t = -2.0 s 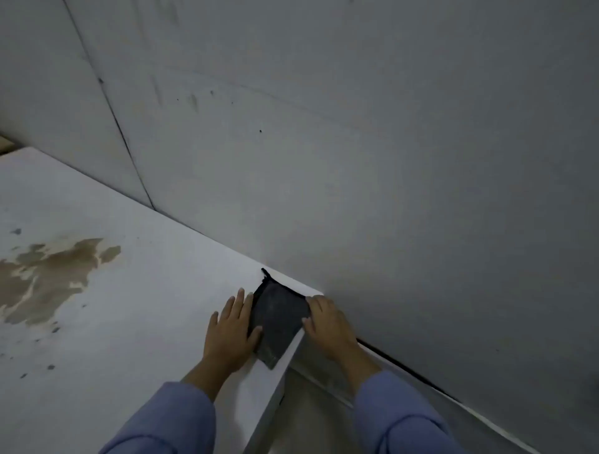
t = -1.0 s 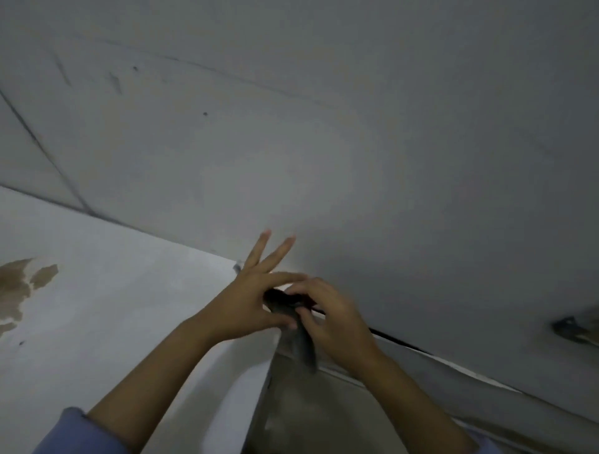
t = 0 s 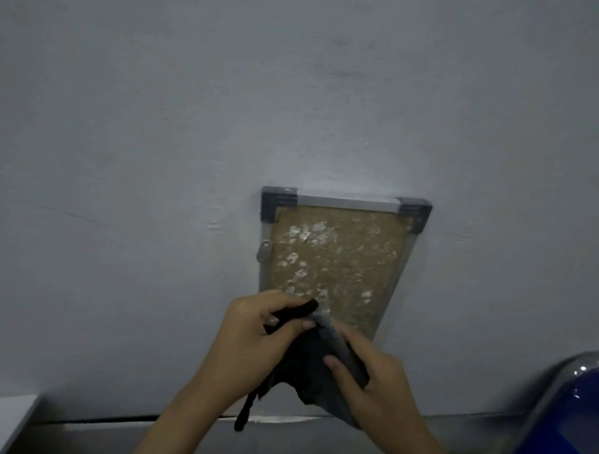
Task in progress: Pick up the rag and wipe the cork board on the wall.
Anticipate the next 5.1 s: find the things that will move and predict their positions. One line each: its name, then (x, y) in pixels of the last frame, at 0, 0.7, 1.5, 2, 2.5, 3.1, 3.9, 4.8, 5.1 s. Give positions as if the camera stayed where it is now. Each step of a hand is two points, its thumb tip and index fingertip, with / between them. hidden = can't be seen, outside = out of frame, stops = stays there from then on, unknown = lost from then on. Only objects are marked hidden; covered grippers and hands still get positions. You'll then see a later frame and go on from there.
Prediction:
dark gray rag with black trim: (307, 360) (288, 323) (317, 341) (282, 319) (284, 266) (279, 267) (269, 250) (273, 242) (277, 245)
left hand: (309, 315)/(322, 310) (299, 357)/(259, 298) (302, 314)/(300, 304) (277, 304)/(259, 289) (329, 267)/(278, 224) (305, 262)/(294, 237) (299, 251)/(291, 221) (307, 243)/(293, 207) (302, 242)/(293, 209)
right hand: (319, 352)/(313, 322) (298, 296)/(297, 265) (315, 308)/(309, 281) (348, 310)/(305, 291) (447, 236)/(428, 224) (400, 232)/(415, 201) (393, 230)/(411, 201) (393, 232)/(419, 199) (392, 232)/(410, 203)

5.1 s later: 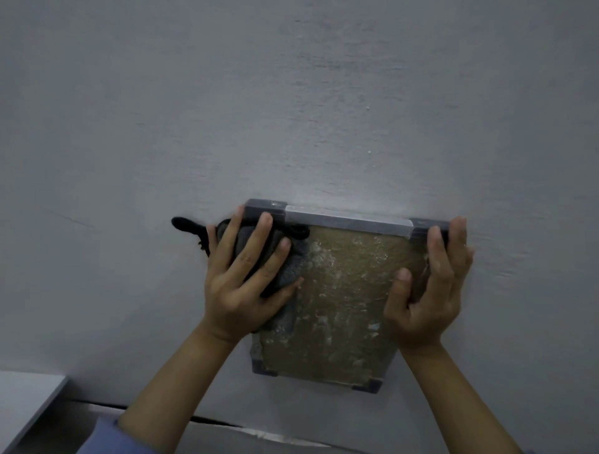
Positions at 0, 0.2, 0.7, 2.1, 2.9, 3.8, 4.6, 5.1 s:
dark gray rag with black trim: (262, 267) (270, 286) (276, 269) (259, 293) (275, 282) (257, 323) (264, 305) (260, 340)
left hand: (298, 263)/(284, 226) (290, 279)/(285, 252) (324, 282)/(299, 231) (280, 278)/(306, 264) (292, 268)/(300, 248) (276, 312)/(284, 296) (285, 298)/(290, 278) (268, 333)/(289, 323)

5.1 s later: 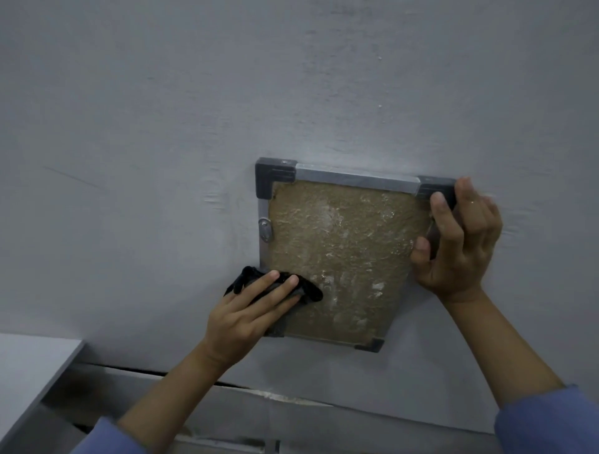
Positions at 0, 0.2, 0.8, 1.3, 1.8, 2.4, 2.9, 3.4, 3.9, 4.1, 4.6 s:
dark gray rag with black trim: (270, 300) (266, 273) (271, 306) (270, 271) (272, 304) (277, 234) (293, 237) (315, 239) (321, 272) (327, 262) (354, 246)
left hand: (277, 294)/(298, 284) (273, 265)/(287, 248) (280, 301)/(295, 285) (273, 262)/(289, 247) (274, 302)/(298, 289) (291, 213)/(301, 194) (310, 231)/(326, 209) (329, 227)/(353, 209) (340, 261)/(362, 249) (343, 247)/(362, 232) (374, 235)/(398, 220)
right hand: (423, 228)/(437, 189) (422, 229)/(437, 190) (424, 228)/(437, 189) (406, 251)/(459, 201) (388, 267)/(447, 210) (391, 267)/(450, 211) (390, 265)/(450, 210) (391, 268)/(451, 209) stops

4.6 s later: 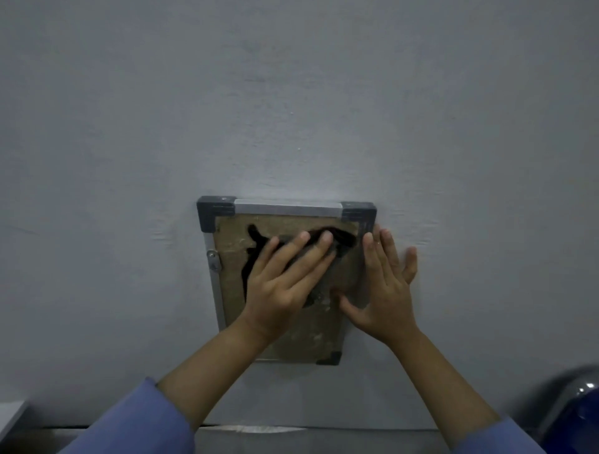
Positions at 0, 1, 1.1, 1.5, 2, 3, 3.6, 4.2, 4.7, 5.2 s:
dark gray rag with black trim: (295, 267) (297, 311) (296, 315) (288, 280) (287, 336) (283, 346) (293, 330) (258, 344) (259, 332) (212, 337)
left hand: (312, 256)/(329, 240) (315, 300)/(335, 288) (314, 306)/(333, 297) (309, 275)/(324, 257) (311, 336)/(315, 332) (305, 350)/(313, 345) (312, 326)/(326, 318) (279, 336)/(296, 321) (277, 329)/(295, 318) (225, 332)/(245, 312)
right hand: (336, 281)/(371, 227) (355, 279)/(376, 206) (355, 282)/(376, 206) (353, 282)/(376, 205) stops

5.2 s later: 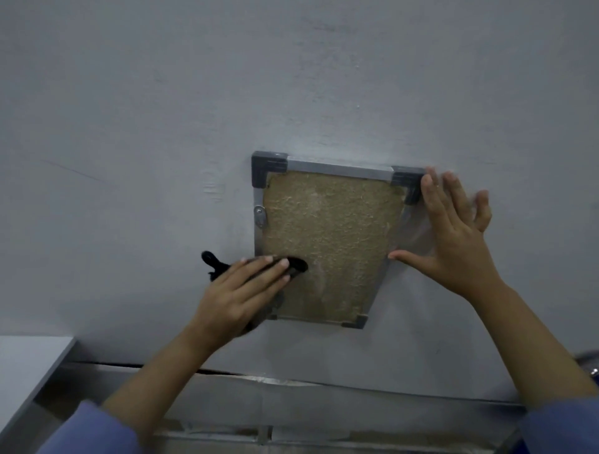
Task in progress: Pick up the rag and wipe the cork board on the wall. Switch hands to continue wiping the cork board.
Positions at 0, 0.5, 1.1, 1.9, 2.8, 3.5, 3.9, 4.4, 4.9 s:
dark gray rag with black trim: (255, 287) (259, 303) (264, 334) (344, 388) (382, 391) (411, 242) (389, 231) (379, 275) (388, 238)
left hand: (266, 285)/(285, 268) (276, 300)/(286, 295) (264, 304)/(264, 284) (325, 390)/(323, 324) (369, 346)/(381, 348) (262, 276)/(282, 190) (258, 266)/(271, 179) (254, 268)/(273, 180) (253, 270)/(275, 181)
right hand: (389, 248)/(424, 174) (388, 246)/(425, 174) (400, 249)/(442, 213) (333, 360)/(332, 358) (361, 397)/(390, 346) (408, 229)/(434, 207) (381, 232)/(379, 205) (361, 279)/(362, 248) (339, 245)/(383, 200)

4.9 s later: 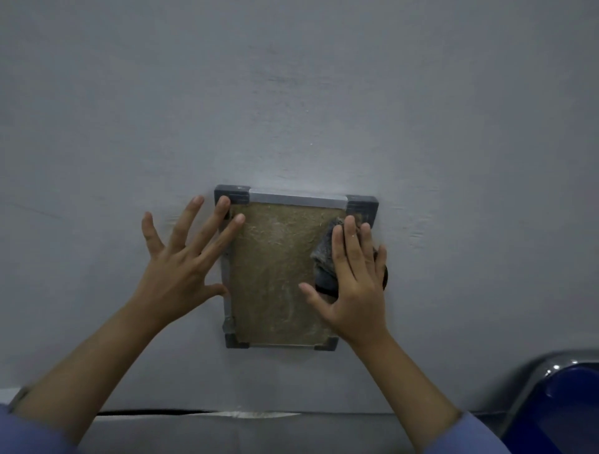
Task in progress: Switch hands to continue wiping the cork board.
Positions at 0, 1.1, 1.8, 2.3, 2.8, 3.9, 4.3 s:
dark gray rag with black trim: (347, 262) (341, 276) (313, 262) (321, 250) (276, 266) (264, 287) (281, 259)
left hand: (221, 299)/(239, 212) (224, 293)/(226, 206) (225, 294)/(230, 206) (216, 281)/(218, 197) (225, 274)/(223, 194) (220, 281)/(221, 195) (222, 279)/(222, 194)
right hand: (303, 270)/(341, 227) (340, 271)/(327, 254) (305, 257)/(302, 235) (314, 255)/(313, 225) (256, 257)/(247, 241) (279, 280)/(257, 259) (262, 250)/(250, 238)

